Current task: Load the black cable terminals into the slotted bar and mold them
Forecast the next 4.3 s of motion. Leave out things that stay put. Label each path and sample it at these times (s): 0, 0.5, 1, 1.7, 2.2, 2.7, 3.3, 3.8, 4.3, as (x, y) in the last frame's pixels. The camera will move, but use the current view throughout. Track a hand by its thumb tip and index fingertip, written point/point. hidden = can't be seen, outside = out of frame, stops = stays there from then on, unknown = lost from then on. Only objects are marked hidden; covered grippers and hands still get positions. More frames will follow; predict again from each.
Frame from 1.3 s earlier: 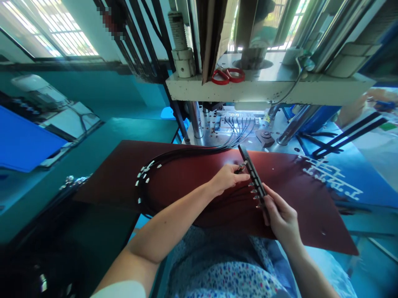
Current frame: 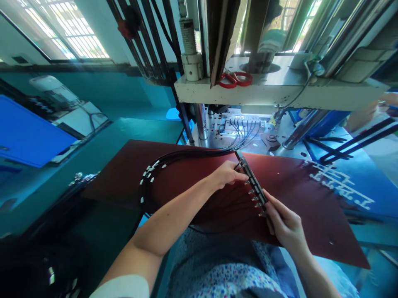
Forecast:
left hand: (250, 179)/(244, 177) (240, 163)/(239, 164) (247, 170)/(244, 174) (244, 167)/(243, 170) (240, 164)/(238, 170) (240, 163)/(237, 169) (250, 182)/(243, 180) (247, 175)/(243, 176) (249, 182)/(245, 184)

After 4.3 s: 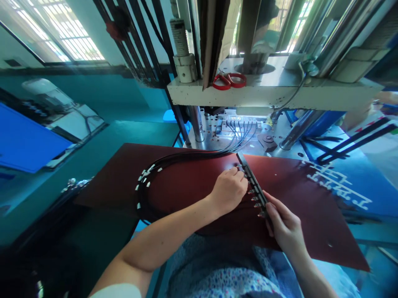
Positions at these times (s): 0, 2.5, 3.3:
slotted dark metal bar: (255, 189) (265, 207) (265, 207)
slotted dark metal bar: hidden (246, 129) (282, 144)
left hand: (246, 184)/(242, 187) (252, 151)/(256, 161) (271, 207)/(266, 219)
right hand: (266, 203)/(261, 192) (266, 117)/(264, 120) (315, 152)/(313, 151)

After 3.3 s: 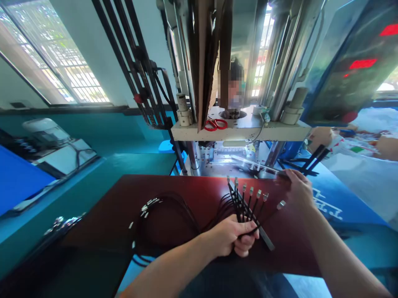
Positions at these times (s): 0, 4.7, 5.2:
slotted dark metal bar: (261, 166) (273, 198) (273, 198)
black cable bundle with white labels: (147, 209) (235, 182) (236, 186)
white plastic molding runner: (261, 169) (275, 202) (275, 202)
left hand: (256, 220)/(254, 233) (228, 158)/(233, 152) unknown

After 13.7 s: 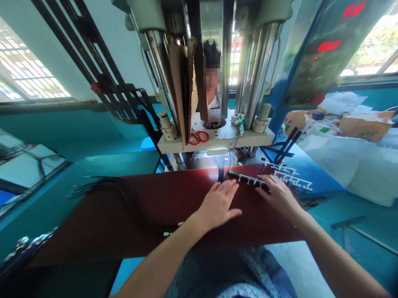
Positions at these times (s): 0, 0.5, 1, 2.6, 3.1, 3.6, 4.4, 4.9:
black cable bundle with white labels: hidden hidden hidden outside outside outside (133, 220) (124, 221)
white plastic molding runner: (251, 180) (275, 173) hidden hidden hidden hidden hidden hidden
left hand: (240, 214)/(238, 187) (244, 193)/(236, 173) (222, 212)/(220, 188) outside outside outside (189, 230)/(205, 212) (237, 215)/(235, 219)
right hand: (259, 188)/(257, 180) (289, 174)/(286, 171) (283, 218)/(275, 207) unknown

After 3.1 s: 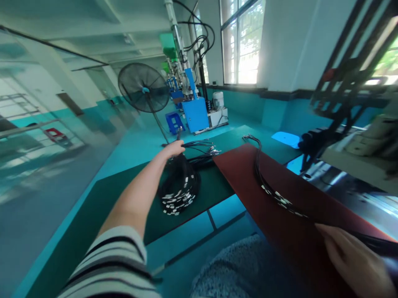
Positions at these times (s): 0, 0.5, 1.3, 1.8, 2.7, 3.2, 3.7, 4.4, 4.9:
black cable bundle with white labels: (182, 189) (280, 254) (280, 194) (274, 188) (274, 190) (269, 187) (270, 188) stops
left hand: (183, 150)/(184, 149) (260, 236)/(271, 248) (309, 258)/(351, 277) outside unknown
right hand: (323, 236)/(313, 223) outside/(308, 287) outside outside outside unknown

